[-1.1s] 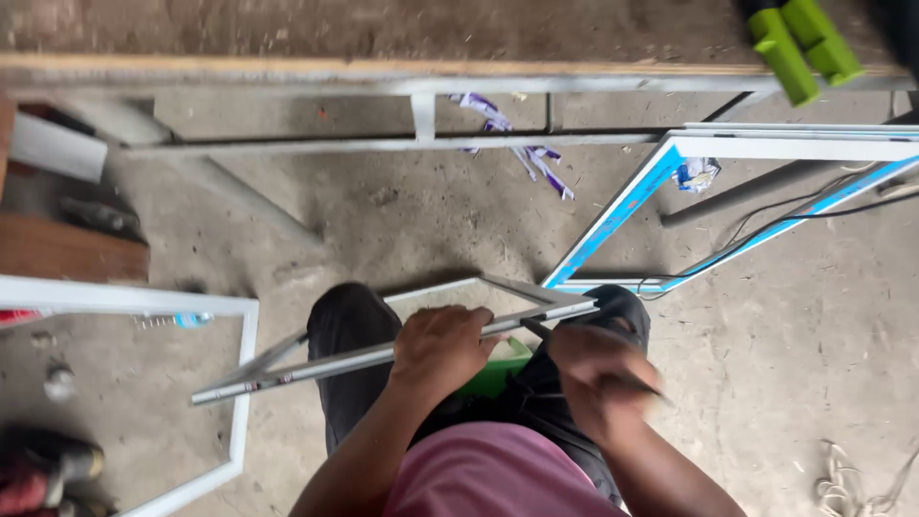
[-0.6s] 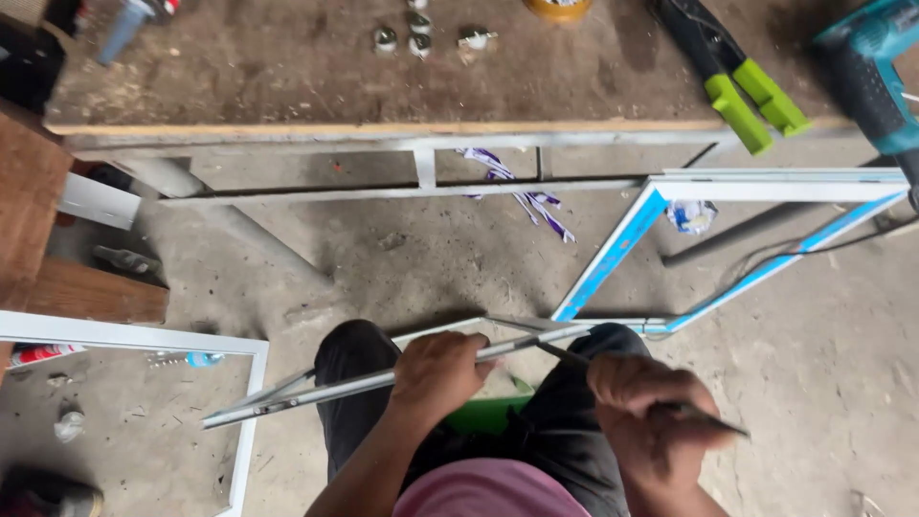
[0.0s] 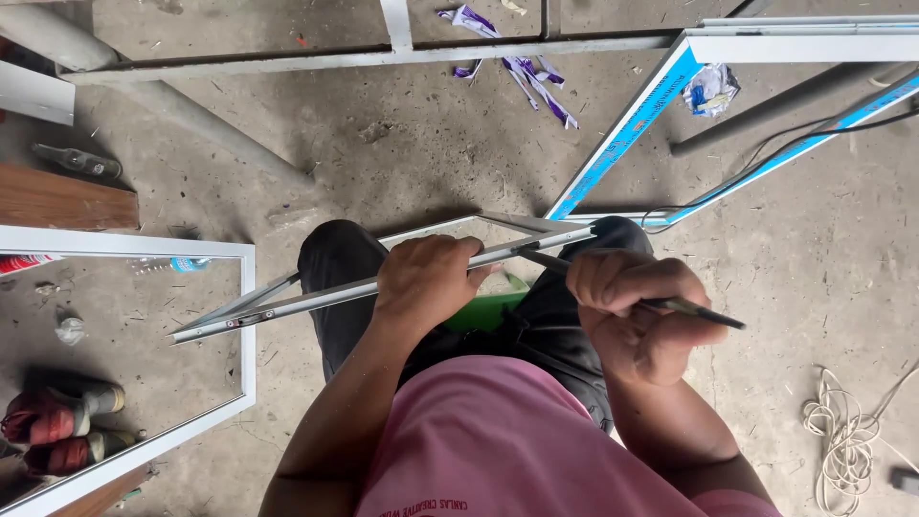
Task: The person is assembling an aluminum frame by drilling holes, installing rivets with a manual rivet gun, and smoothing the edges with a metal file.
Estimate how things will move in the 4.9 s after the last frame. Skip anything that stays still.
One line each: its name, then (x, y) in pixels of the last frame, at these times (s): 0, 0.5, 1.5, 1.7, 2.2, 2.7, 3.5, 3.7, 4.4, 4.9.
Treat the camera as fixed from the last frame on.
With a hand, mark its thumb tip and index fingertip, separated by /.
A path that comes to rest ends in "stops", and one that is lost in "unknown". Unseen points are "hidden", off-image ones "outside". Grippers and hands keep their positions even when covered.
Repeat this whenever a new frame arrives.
aluminum frame with small rollers: (382, 283) (376, 281) (376, 271) (373, 270) (375, 264) (375, 256) (373, 264) stops
flat metal file: (617, 283) (681, 297) (582, 230) (583, 227) (598, 225) (601, 216) (584, 228) (560, 224) (574, 231) (634, 250)
left hand: (489, 269)/(474, 256) (490, 264)/(469, 257) (484, 254)/(470, 245) (482, 255)/(473, 245) (481, 252)/(472, 236) (485, 241)/(473, 229) (487, 245)/(473, 235) (483, 246)/(471, 237) (484, 247)/(474, 235) (488, 249)/(462, 245)
right hand: (720, 327)/(607, 307) (740, 324)/(633, 279) (673, 247)/(591, 235) (664, 245)/(589, 234) (656, 250)/(586, 235) (680, 235)/(602, 222) (664, 238)/(585, 228) (639, 227)/(570, 224) (656, 244)/(582, 232) (806, 295)/(697, 241)

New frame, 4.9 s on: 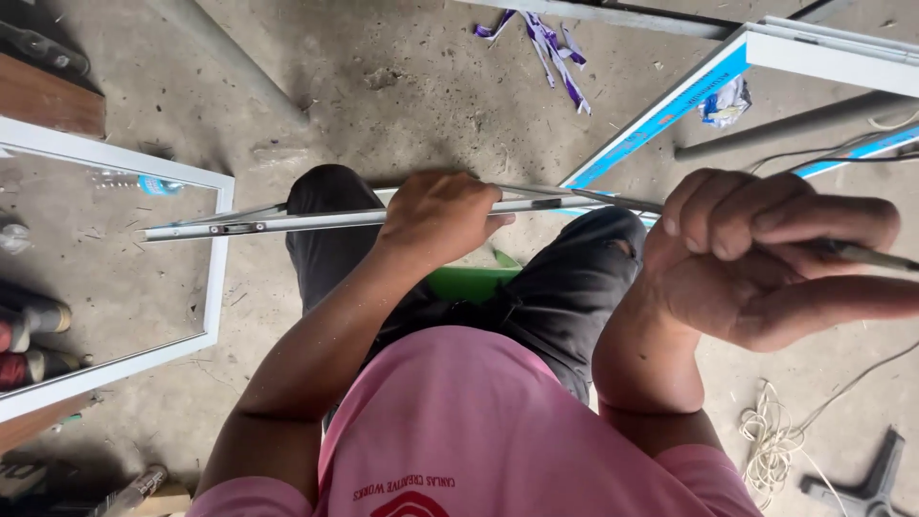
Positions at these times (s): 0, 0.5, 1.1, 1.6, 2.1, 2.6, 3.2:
aluminum frame with small rollers: (379, 215) (377, 208) (372, 196) (367, 191) (377, 180) (376, 159) (370, 185)
flat metal file: (725, 230) (672, 205) (634, 177) (807, 162) (663, 167) outside outside
left hand: (507, 216)/(479, 207) (506, 210)/(481, 201) (497, 195)/(486, 183) (499, 196)/(471, 190) (501, 188)/(474, 181) (511, 167)/(484, 152) (511, 170)/(473, 169)
right hand: (906, 304)/(787, 231) (779, 213)/(655, 221) (759, 174)/(618, 207) outside/(827, 211) (731, 190)/(684, 172) outside outside

